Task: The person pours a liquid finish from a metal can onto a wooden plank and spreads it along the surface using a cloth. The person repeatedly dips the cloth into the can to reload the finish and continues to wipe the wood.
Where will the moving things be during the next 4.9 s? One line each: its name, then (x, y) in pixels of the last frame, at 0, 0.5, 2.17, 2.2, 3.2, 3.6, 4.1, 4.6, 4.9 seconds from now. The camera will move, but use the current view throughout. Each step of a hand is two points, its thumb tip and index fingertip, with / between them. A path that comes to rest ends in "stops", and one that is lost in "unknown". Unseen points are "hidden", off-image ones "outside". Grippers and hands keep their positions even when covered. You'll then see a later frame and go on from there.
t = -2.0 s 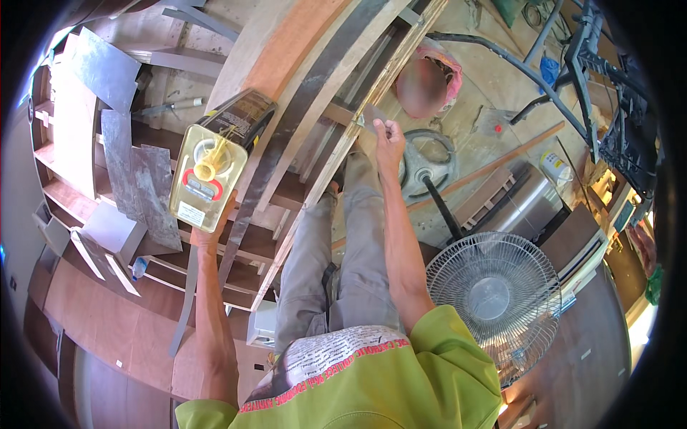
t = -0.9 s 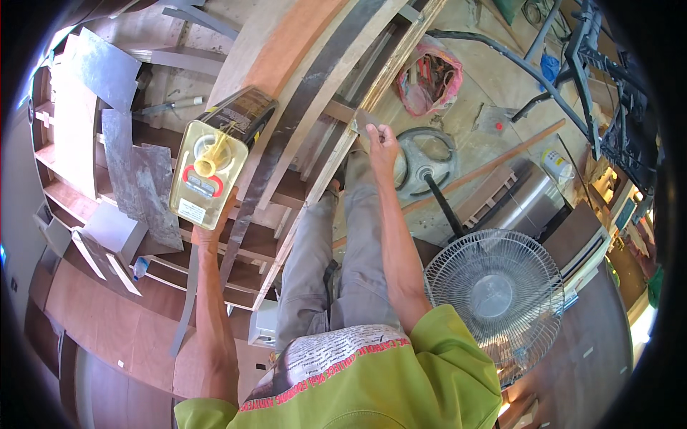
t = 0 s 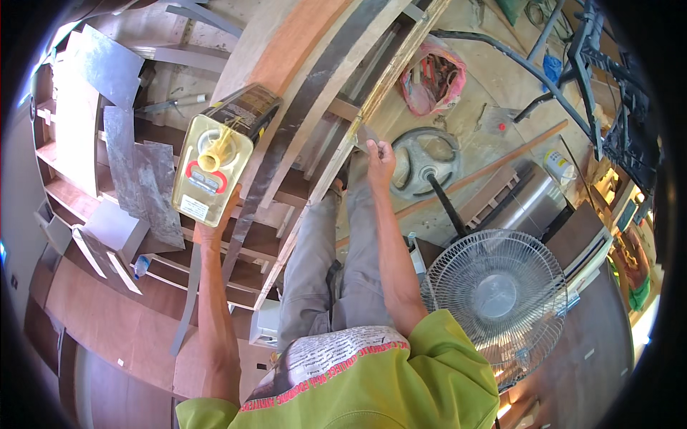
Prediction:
small flat spreader card: (366, 136) (358, 136) (361, 144) (362, 144) (358, 154) (357, 149) (344, 157) (343, 159) (366, 155)
left hand: (236, 191)/(229, 185) (236, 190)/(230, 186) (237, 189)/(228, 179) (237, 189)/(228, 180) (237, 187)/(228, 178) stops
right hand: (370, 141)/(371, 148) (364, 141)/(364, 147) (364, 147)/(365, 154) (365, 148)/(366, 155) (361, 157)/(362, 163) (361, 150)/(365, 157) (350, 160)/(350, 165) (347, 162)/(353, 166) (369, 158)/(372, 163)

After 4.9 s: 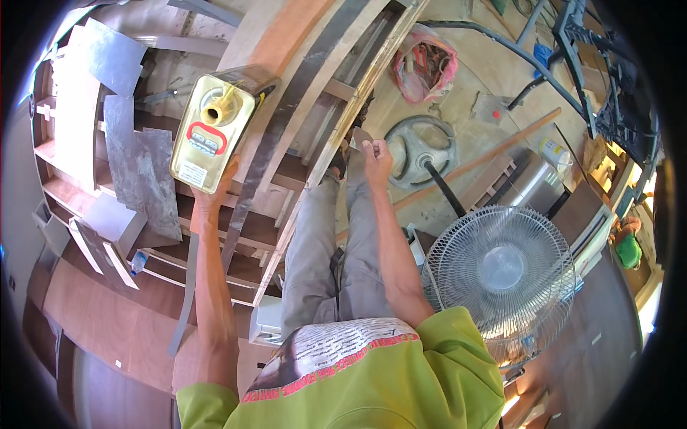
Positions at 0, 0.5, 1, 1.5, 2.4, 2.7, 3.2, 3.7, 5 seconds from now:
gold and black rectangular metal can: (219, 129) (217, 131) (213, 123) (214, 113) (209, 116) (214, 112) (216, 93) (216, 187) (236, 245)
small flat spreader card: (362, 138) (352, 153) (355, 145) (354, 123) (361, 108) (357, 107) (341, 210) (318, 216) (270, 220)
left hand: (236, 161)/(224, 150) (236, 162)/(223, 151) (229, 156)/(219, 147) (232, 146)/(218, 129) (234, 141)/(197, 118) (234, 138)/(205, 116) (221, 134)/(198, 110) (193, 218)/(179, 177) (217, 273)/(203, 238)
right hand: (366, 141)/(369, 147) (355, 155)/(356, 160) (357, 148)/(362, 152) (357, 128)/(360, 129) (368, 108)/(371, 112) (361, 113)/(363, 114) (345, 218)/(342, 218) (328, 213)/(327, 202) (277, 220)/(275, 208)

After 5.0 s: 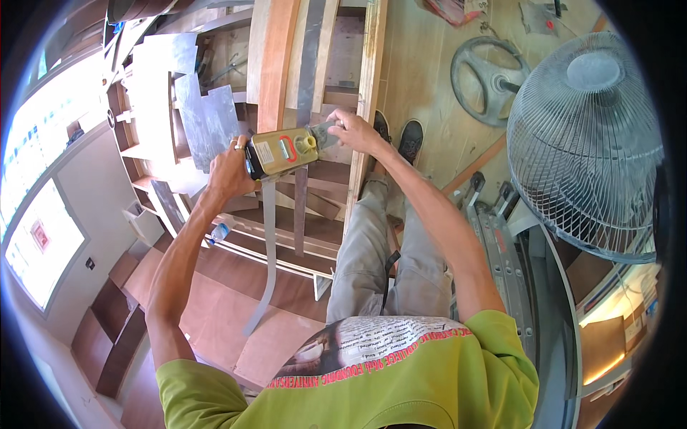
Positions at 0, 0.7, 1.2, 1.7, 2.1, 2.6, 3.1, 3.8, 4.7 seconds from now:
gold and black rectangular metal can: (280, 152) (283, 154) (283, 153) (276, 153) (264, 144) (248, 121) (234, 112) (247, 134) (247, 132)
small flat spreader card: (323, 134) (325, 136) (326, 137) (322, 133) (312, 121) (311, 126) (382, 66) (393, 69) (396, 58)
left hand: (258, 184)/(244, 144) (261, 182)/(249, 143) (257, 183)/(251, 141) (253, 181)/(243, 145) (246, 175)/(230, 142) (241, 152)/(219, 126) (245, 141)/(231, 128) (260, 160)/(250, 154) (263, 158)/(253, 150)
right hand: (330, 131)/(329, 123) (331, 133)/(329, 126) (330, 133)/(328, 126) (324, 128)/(321, 122) (314, 115)/(311, 111) (316, 114)/(312, 107) (385, 70)/(389, 73) (395, 66)/(403, 74) (399, 58)/(409, 67)

